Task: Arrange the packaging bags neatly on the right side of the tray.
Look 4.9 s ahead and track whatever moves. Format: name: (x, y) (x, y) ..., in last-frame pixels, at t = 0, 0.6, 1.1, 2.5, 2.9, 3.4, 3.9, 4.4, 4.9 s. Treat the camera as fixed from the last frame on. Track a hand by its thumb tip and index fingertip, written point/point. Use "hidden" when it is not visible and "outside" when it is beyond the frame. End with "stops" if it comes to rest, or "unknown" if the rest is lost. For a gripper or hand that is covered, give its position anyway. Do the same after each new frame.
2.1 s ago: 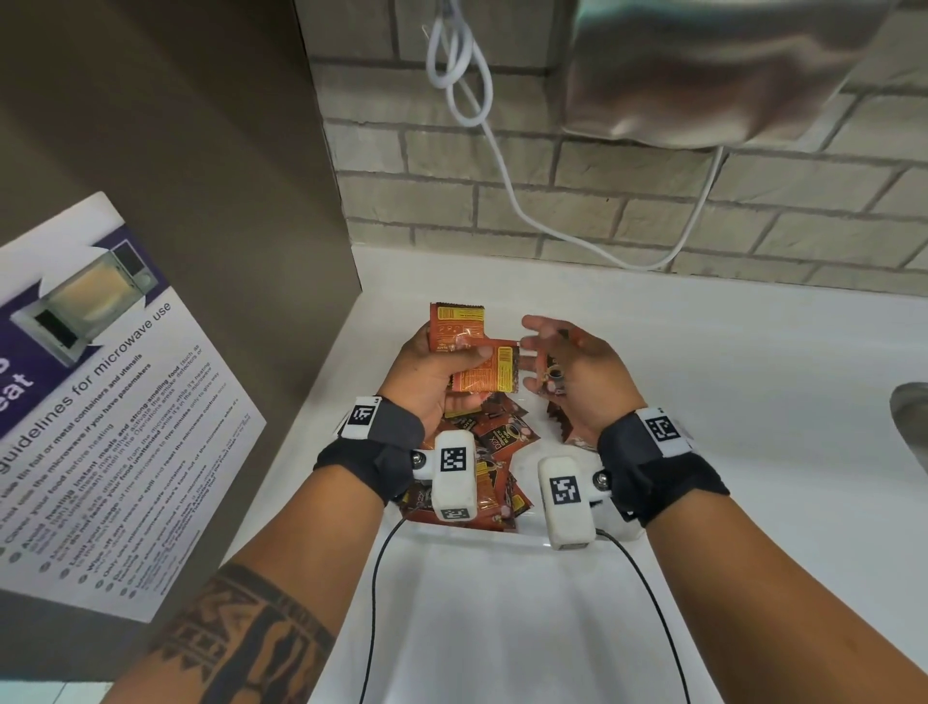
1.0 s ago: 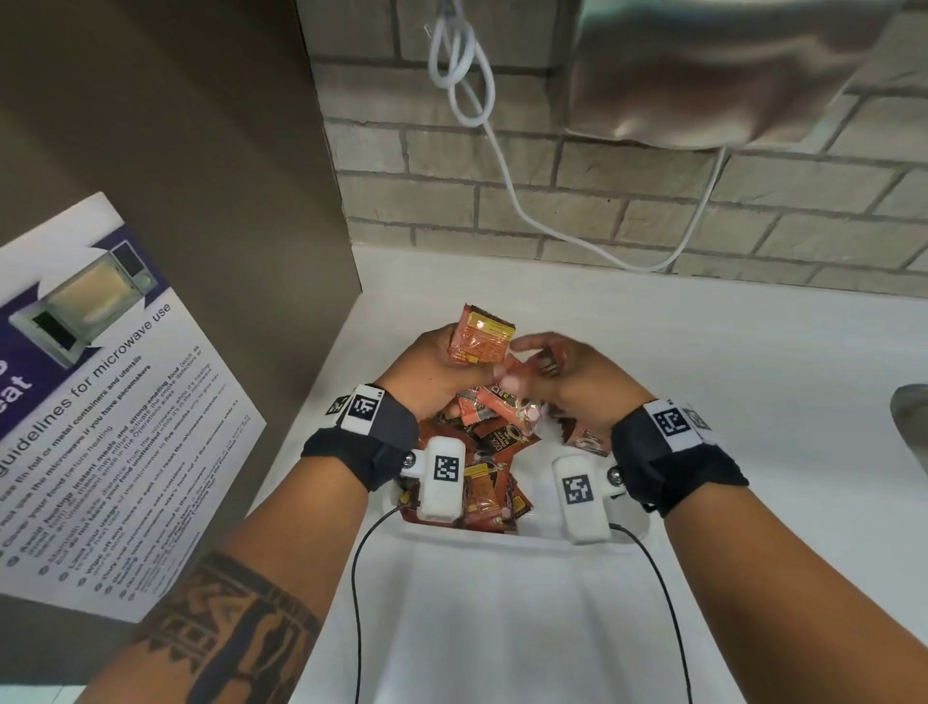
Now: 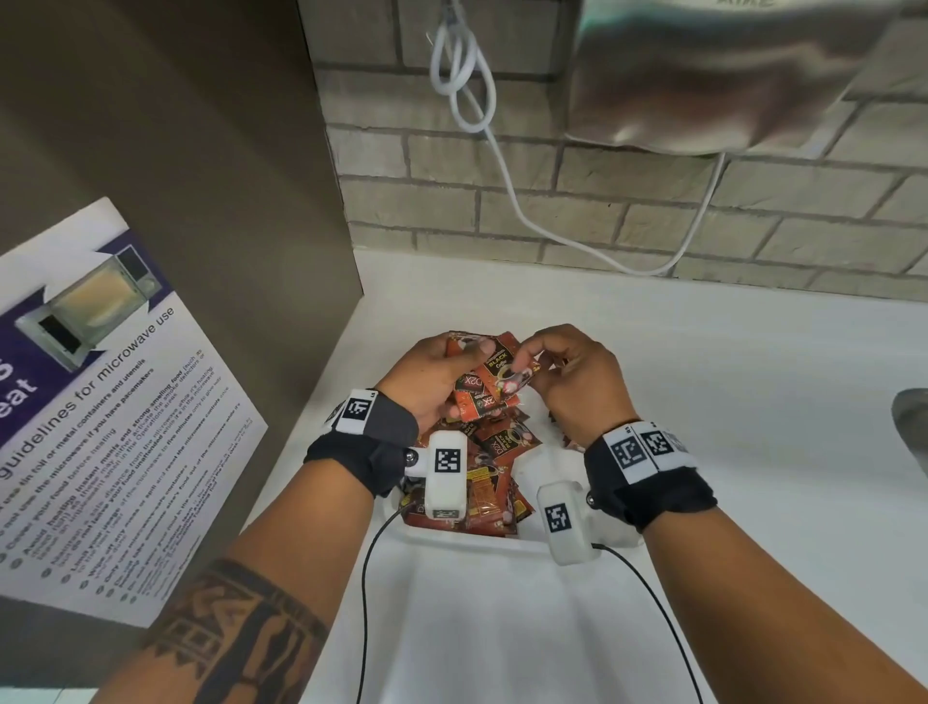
bunch of orange coffee sachets: (487, 377) (503, 371) (498, 366) (518, 363) (552, 357) (518, 376) (520, 385) (531, 392) (514, 393)
left hand: (491, 340)/(495, 357) (507, 375)/(503, 353) (505, 378)/(489, 340) (504, 381)/(509, 349) (472, 361)/(480, 334) (485, 366)/(492, 335) (504, 371)/(525, 342) (535, 429)/(568, 351) (515, 416)/(540, 354)
right hand: (535, 374)/(515, 369) (538, 375)/(524, 340) (519, 378)/(522, 349) (520, 364)/(518, 337) (560, 348)/(548, 317) (537, 365)/(520, 336) (501, 360)/(487, 366) (499, 387)/(489, 375) (511, 375)/(509, 373)

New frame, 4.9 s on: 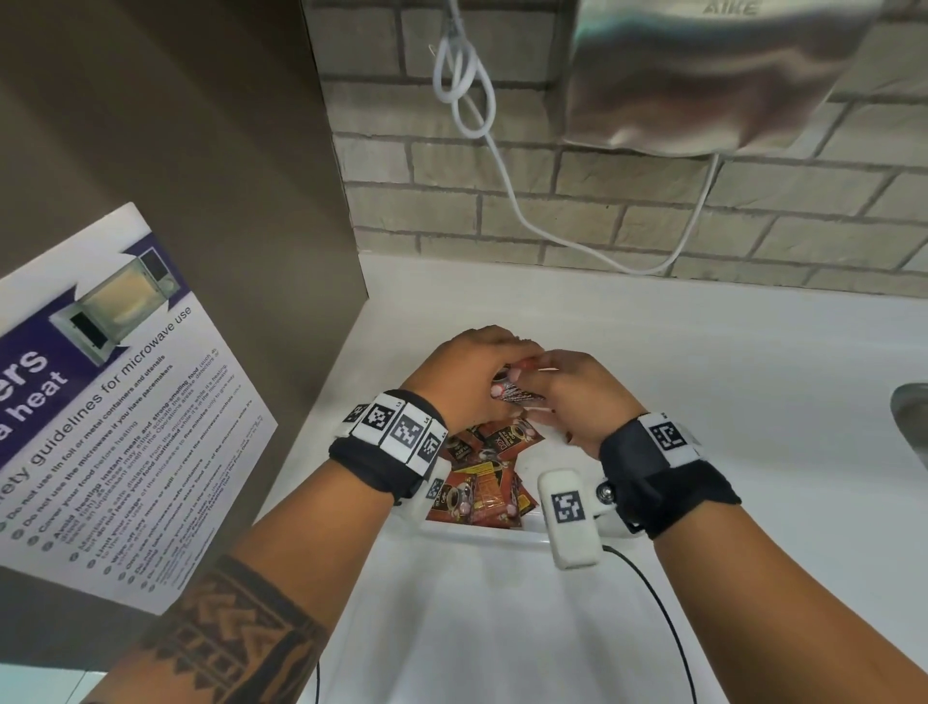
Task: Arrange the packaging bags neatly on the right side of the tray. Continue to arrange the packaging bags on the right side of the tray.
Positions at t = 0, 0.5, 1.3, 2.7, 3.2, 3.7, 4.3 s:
bunch of orange coffee sachets: (516, 388) (522, 358) (526, 367) (555, 424) (592, 465) (593, 465) (592, 444)
left hand: (518, 410)/(542, 350) (545, 348)/(536, 305) (550, 354)/(561, 334) (553, 455)/(576, 442) (584, 493)/(575, 486) (586, 488)/(576, 484) (606, 478)/(601, 463)
right hand: (513, 371)/(511, 368) (536, 365)/(529, 358) (568, 353)/(570, 326) (625, 407)/(626, 409) (618, 431)/(618, 428) (614, 433)/(625, 422) (622, 411)/(637, 409)

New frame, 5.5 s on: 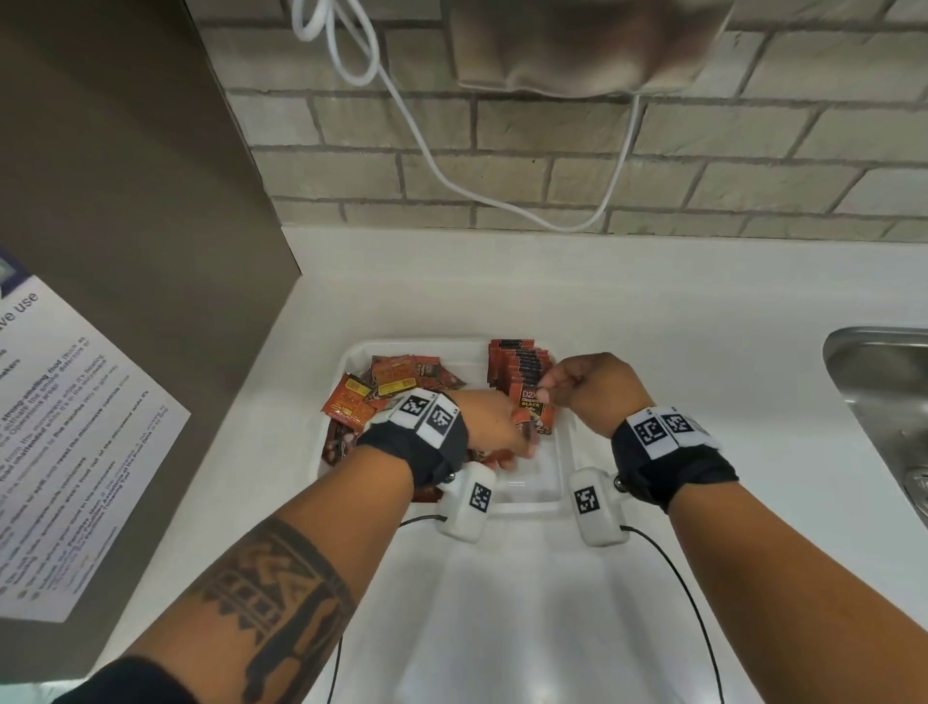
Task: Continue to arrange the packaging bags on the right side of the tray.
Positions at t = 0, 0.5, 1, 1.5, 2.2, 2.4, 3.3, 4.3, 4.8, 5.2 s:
bunch of orange coffee sachets: (515, 437) (522, 438) (526, 432) (524, 435) (526, 432) (526, 432) (525, 429) (502, 410) (516, 458) (523, 437)
left hand: (533, 449)/(527, 446) (539, 446)/(516, 451) (540, 447)/(522, 451) (529, 454)/(523, 452) (534, 449)/(530, 443) (535, 449)/(531, 442) (533, 450)/(525, 452) (544, 424)/(514, 430) (533, 474)/(507, 464) (530, 447)/(513, 443)
right hand: (541, 393)/(542, 390) (546, 400)/(547, 387) (543, 405)/(548, 391) (545, 406)/(550, 391) (547, 403)/(548, 391) (547, 404)/(548, 392) (547, 407)/(547, 394) (547, 394)/(552, 392) (555, 418)/(554, 408) (559, 409)/(554, 403)

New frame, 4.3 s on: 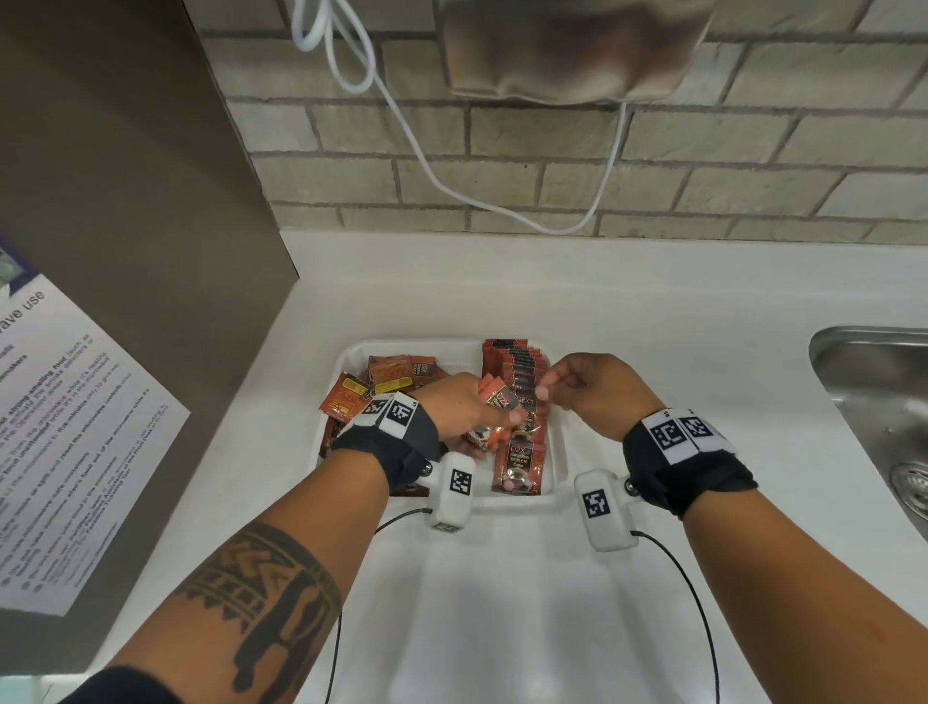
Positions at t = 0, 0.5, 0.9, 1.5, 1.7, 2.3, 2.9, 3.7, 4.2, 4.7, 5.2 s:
bunch of orange coffee sachets: (496, 406) (510, 454) (517, 433) (522, 428) (523, 429) (501, 393) (491, 384) (503, 451) (504, 451) (512, 412) (489, 393)
orange coffee sachet: hidden hidden hidden hidden hidden hidden (523, 376) (529, 404) (529, 404) hidden hidden
left hand: (536, 419)/(508, 426) (527, 469)/(502, 460) (524, 443)/(507, 440) (536, 443)/(518, 439) (531, 442)/(508, 443) (532, 401)/(529, 399) (530, 412)/(519, 407) (535, 447)/(511, 456) (538, 446)/(514, 453) (523, 438)/(524, 440) (521, 431)/(524, 417)
right hand: (539, 390)/(545, 389) (548, 415)/(547, 405) (552, 406)/(547, 400) (550, 396)/(542, 389) (548, 399)/(544, 388) (524, 385)/(528, 383) (537, 353)/(537, 357) (536, 393)/(532, 397) (533, 400)/(537, 391) (530, 376)/(541, 378) (529, 374)/(527, 373)

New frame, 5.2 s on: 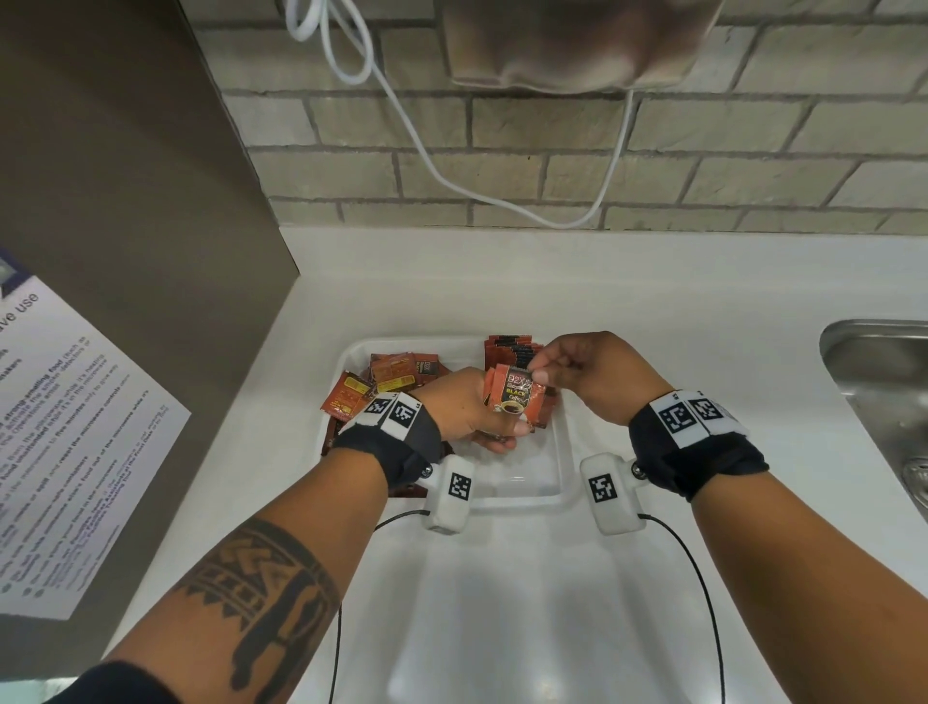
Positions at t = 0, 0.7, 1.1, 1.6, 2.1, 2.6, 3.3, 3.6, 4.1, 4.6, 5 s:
bunch of orange coffee sachets: (493, 392) (487, 413) (521, 428) (523, 428) (524, 429) (523, 430) (525, 432) (526, 433) (510, 397) (490, 388) hidden
orange coffee sachet: (518, 392) (532, 396) (530, 405) (531, 403) (531, 403) (533, 404) (532, 405) (531, 405) hidden hidden hidden
left hand: (526, 431)/(528, 416) (493, 438)/(486, 445) (521, 452)/(513, 455) (526, 449)/(519, 454) (527, 451)/(521, 456) (528, 452)/(516, 455) (531, 454)/(519, 459) (530, 455)/(524, 458) (538, 435)/(544, 418) (527, 424)/(526, 417) (464, 416)/(485, 428)
right hand: (534, 373)/(532, 372) (555, 375)/(551, 378) (546, 396)/(539, 395) (545, 402)/(541, 392) (541, 407)/(539, 394) (547, 402)/(541, 388) (544, 408)/(538, 397) (545, 406)/(539, 395) (535, 384)/(534, 379) (542, 369)/(539, 374) (550, 391)/(546, 395)

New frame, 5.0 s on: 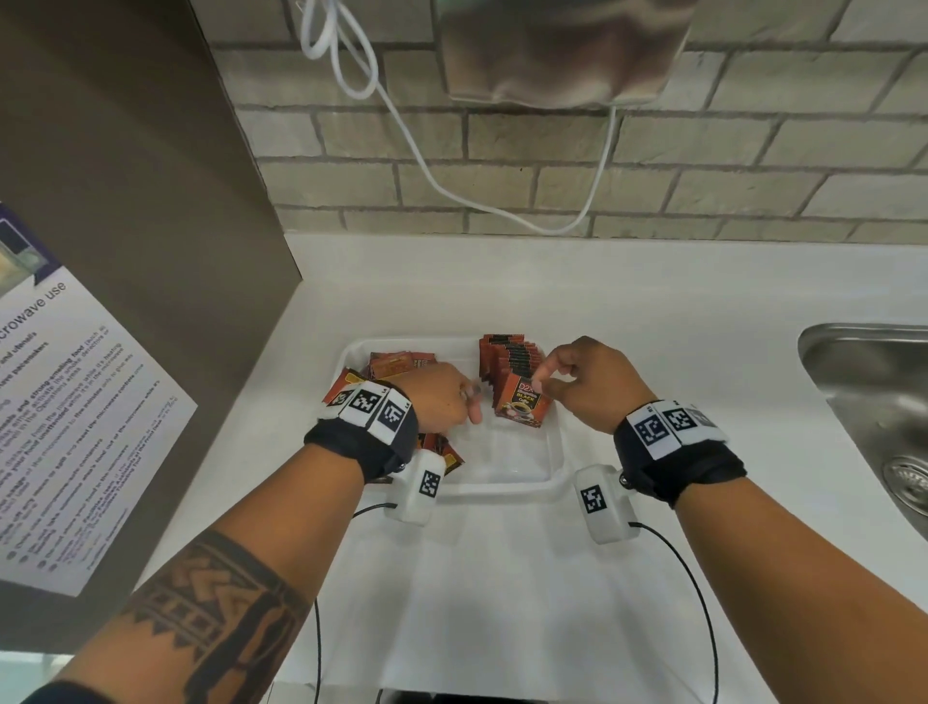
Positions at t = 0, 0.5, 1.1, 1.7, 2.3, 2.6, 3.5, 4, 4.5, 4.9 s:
orange coffee sachet: hidden hidden hidden (506, 382) (509, 365) (509, 373) (523, 406) stops
left hand: (459, 407)/(479, 419) (502, 447)/(505, 443) (504, 446)/(502, 449) (521, 415)/(538, 407) (531, 403)/(516, 399) (530, 416)/(519, 409) (526, 448)/(525, 436) stops
right hand: (540, 382)/(536, 385) (536, 400)/(529, 402) (531, 399)/(528, 393) (520, 372)/(523, 374) (530, 352)/(531, 357) (531, 358)/(530, 364) (539, 403)/(535, 405) (537, 404)/(537, 396) stops

